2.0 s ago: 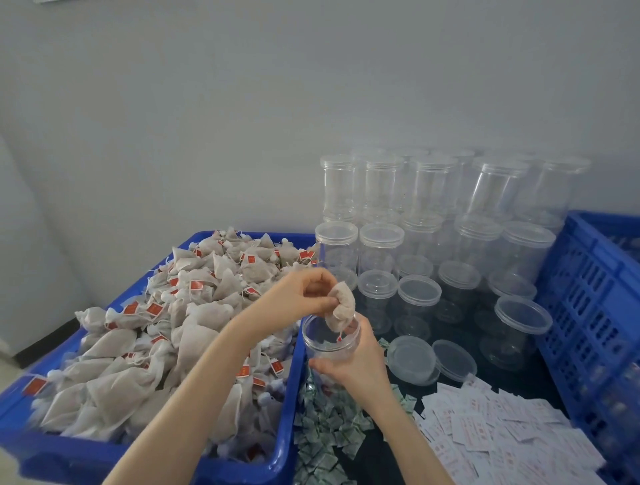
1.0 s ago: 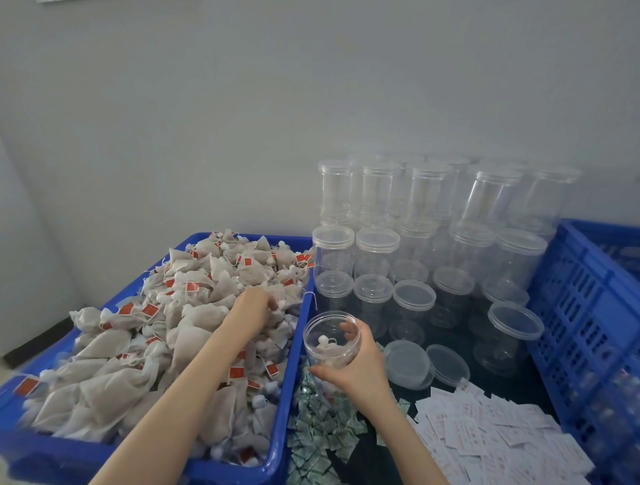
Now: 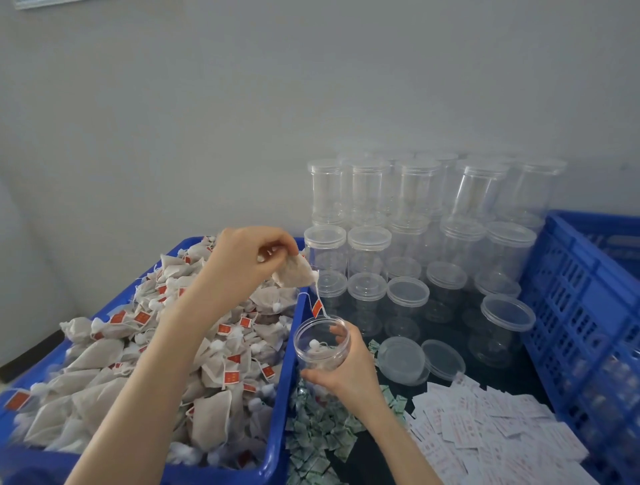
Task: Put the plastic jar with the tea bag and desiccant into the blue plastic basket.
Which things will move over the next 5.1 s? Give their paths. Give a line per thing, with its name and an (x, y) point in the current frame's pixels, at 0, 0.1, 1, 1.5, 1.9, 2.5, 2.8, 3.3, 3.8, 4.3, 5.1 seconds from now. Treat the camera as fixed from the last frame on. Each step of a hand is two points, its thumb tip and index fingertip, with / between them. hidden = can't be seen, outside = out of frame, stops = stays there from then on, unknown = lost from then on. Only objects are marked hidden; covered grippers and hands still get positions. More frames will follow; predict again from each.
clear plastic jar: (322, 354) (325, 353) (361, 357) (406, 368) (409, 371) (407, 389) (405, 395) (442, 392) (525, 382) (525, 388) (504, 390)
white tea bag with red tag: (295, 271) (307, 288) (374, 339) (405, 362) (406, 368) (405, 386) (402, 393) (442, 397) (526, 385) (527, 392) hidden
small green desiccant packet: hidden hidden hidden hidden hidden hidden (390, 333) (425, 379) (507, 366) (506, 371) hidden
white printed paper slip: hidden hidden hidden hidden hidden hidden hidden hidden hidden (469, 393) (506, 372)
left hand: (279, 250)/(296, 257) (294, 266)/(311, 275) (355, 355)/(362, 364) (343, 368)/(344, 358) (337, 356)/(344, 348) (336, 332)/(341, 331) (383, 324)/(387, 322) (435, 348)/(442, 349) (473, 433)/(467, 411) (466, 420)/(464, 409) (528, 367)/(526, 367)
right hand: (300, 377)/(328, 325) (302, 376)/(328, 328) (327, 380)/(353, 325) (380, 383)/(414, 338) (383, 388)/(417, 339) (382, 407)/(414, 359) (378, 413)/(411, 364) (412, 409)/(446, 364) (488, 389)/(537, 351) (488, 392)/(540, 357) (467, 401)/(504, 354)

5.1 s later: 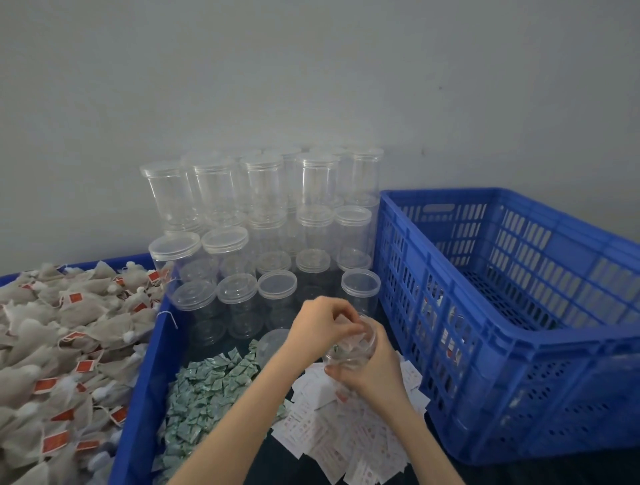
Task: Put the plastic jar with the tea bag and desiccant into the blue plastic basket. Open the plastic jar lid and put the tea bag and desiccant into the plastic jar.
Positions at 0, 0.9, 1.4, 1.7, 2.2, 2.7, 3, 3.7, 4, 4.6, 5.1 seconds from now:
clear plastic jar: (350, 352) (331, 331) (335, 295) (378, 246) (546, 232) (536, 333) hidden hidden hidden hidden hidden
white printed paper slip: (349, 336) (328, 315) (328, 281) (391, 251) hidden hidden hidden hidden hidden hidden hidden
left hand: (364, 327)/(361, 327) (335, 365)/(312, 282) (351, 330)/(330, 249) (395, 264)/(349, 195) (410, 255)/(427, 244) (411, 264)/(429, 256) (405, 264)/(422, 256) (325, 269)/(337, 261) (277, 272)/(283, 262) (248, 264)/(246, 251) (252, 284)/(256, 274)
right hand: (323, 372)/(348, 321) (308, 352)/(342, 295) (314, 302)/(354, 230) (367, 231)/(393, 184) (537, 207)/(568, 185) (532, 343)/(554, 327) unknown

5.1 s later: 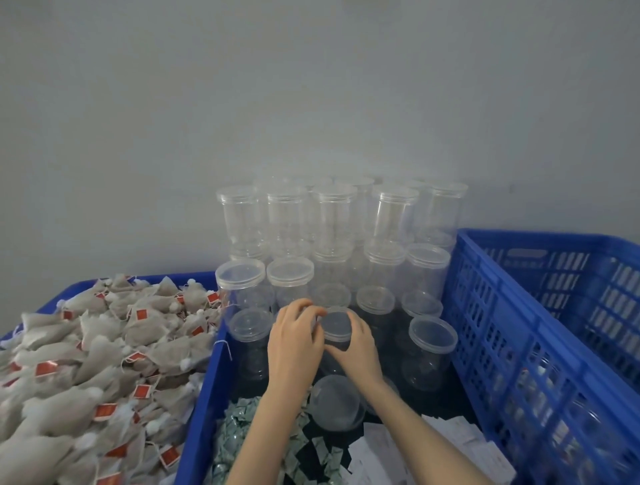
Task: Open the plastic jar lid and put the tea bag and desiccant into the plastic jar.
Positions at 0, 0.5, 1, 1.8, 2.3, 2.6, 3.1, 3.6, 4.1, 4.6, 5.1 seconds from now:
clear plastic jar: (335, 346) (354, 338) (361, 376) (352, 375) (360, 374) (348, 386) (348, 388) (350, 387) (355, 389) (364, 388) (366, 396)
clear round jar lid: (336, 323) (353, 314) (358, 346) (357, 347) (358, 346) (345, 340) (345, 348) (348, 347) (357, 352) (364, 359) (364, 368)
left hand: (316, 324)/(322, 314) (342, 329)/(333, 291) (373, 386)/(358, 304) (375, 374)/(374, 312) (360, 363)/(338, 279) (363, 332)/(344, 310) (380, 354)/(321, 328) (378, 359)/(344, 306) (392, 378)/(365, 309) (384, 401)/(369, 311) (379, 413)/(371, 316)
right hand: (322, 346)/(345, 310) (341, 343)/(362, 297) (342, 406)/(353, 334) (323, 393)/(355, 338) (326, 389)/(369, 337) (305, 395)/(346, 340) (314, 403)/(359, 346) (313, 400)/(356, 342) (321, 403)/(364, 343) (330, 406)/(373, 344) (328, 415)/(371, 352)

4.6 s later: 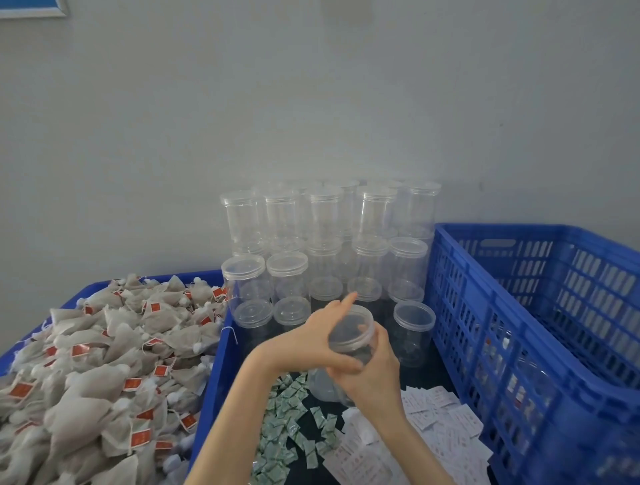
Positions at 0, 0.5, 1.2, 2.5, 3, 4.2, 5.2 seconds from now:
clear plastic jar: (350, 352) (352, 359) (336, 359) (342, 363) (363, 365) (404, 352) (217, 358)
clear round jar lid: (349, 327) (350, 335) (336, 330) (339, 330) (324, 312) (368, 368) (358, 366)
left hand: (366, 359)/(354, 291) (362, 369)/(355, 295) (361, 337)/(340, 290) (358, 323)/(322, 314) (343, 304)/(316, 283) (373, 363)/(364, 335) (153, 369)/(158, 361)
right hand: (323, 368)/(358, 320) (321, 376)/(357, 327) (307, 372)/(344, 326) (317, 376)/(353, 331) (335, 382)/(376, 339) (375, 367)/(408, 330) (188, 381)/(218, 324)

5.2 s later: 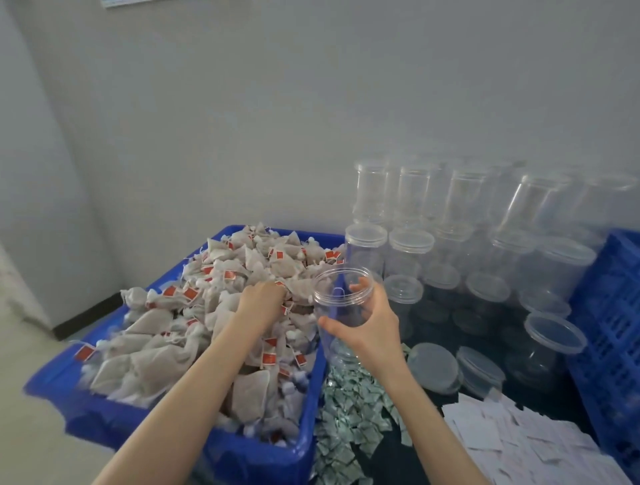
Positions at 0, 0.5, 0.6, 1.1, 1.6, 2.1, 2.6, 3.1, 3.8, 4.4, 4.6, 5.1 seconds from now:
clear plastic jar: (344, 312) (340, 319) (338, 320) (336, 324) (347, 322) (355, 323) (343, 328) (347, 325) (342, 324) (345, 323) (345, 320) (352, 322)
white tea bag with red tag: hidden hidden hidden (278, 261) (346, 325) (359, 333) (349, 336) hidden hidden hidden hidden hidden
white tea bag with red tag: hidden hidden hidden hidden hidden hidden (336, 249) (349, 335) (345, 334) hidden hidden hidden
white tea bag with red tag: hidden hidden hidden hidden hidden hidden hidden hidden (283, 265) (345, 330) (346, 327) (353, 329)
left hand: (278, 306)/(281, 301) (249, 296)/(250, 292) (248, 300)/(252, 289) (267, 250)/(274, 243) (357, 290)/(370, 286) (264, 296)/(266, 286) (338, 244)/(348, 231) (284, 279)/(288, 267) (281, 252)/(280, 246) (315, 274)/(324, 266) (317, 331)/(319, 322) (308, 309)/(307, 310)
right hand: (318, 325)/(348, 281) (315, 333)/(344, 289) (314, 334)/(343, 291) (310, 339)/(341, 293) (316, 329)/(352, 281) (325, 337)/(364, 289) (315, 343)/(351, 292) (320, 342)/(353, 291) (313, 341)/(346, 288) (315, 336)/(353, 287) (318, 335)/(355, 288) (325, 335)/(364, 292)

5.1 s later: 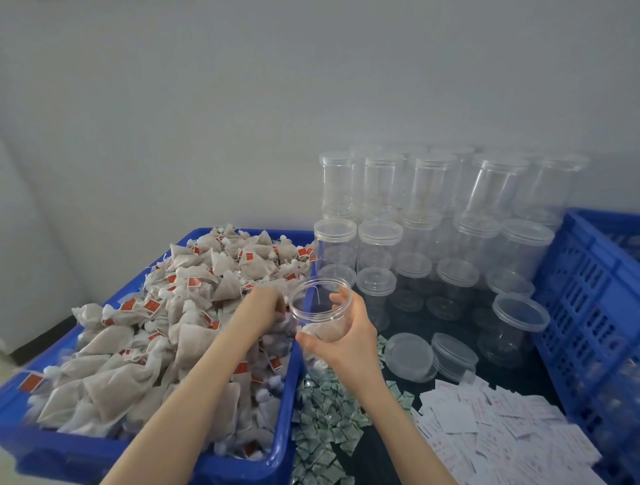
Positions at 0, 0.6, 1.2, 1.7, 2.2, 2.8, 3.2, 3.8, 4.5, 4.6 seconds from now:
clear plastic jar: (322, 322) (319, 325) (324, 326) (324, 326) (322, 328) (344, 332) (356, 331) (426, 340) (441, 375) (441, 378)
white tea bag with red tag: hidden (294, 234) (322, 328) (322, 329) (320, 334) hidden hidden hidden hidden hidden
white tea bag with red tag: hidden hidden hidden hidden (278, 239) (341, 339) (358, 340) (434, 347) (451, 383) (450, 386)
left hand: (280, 311)/(279, 311) (286, 228)/(292, 223) (301, 270)/(310, 267) (250, 325)/(250, 315) (275, 220)/(275, 218) (340, 324)/(338, 338) (353, 320)/(365, 330) (354, 351)/(356, 342) (351, 379)/(348, 373) (357, 373)/(354, 368)
right hand: (295, 338)/(332, 290) (291, 342)/(329, 290) (296, 348)/(330, 293) (299, 347)/(333, 293) (293, 348)/(331, 294) (307, 354)/(343, 296) (322, 353)/(358, 296) (394, 355)/(438, 318) (411, 391)/(451, 346) (410, 392)/(450, 347)

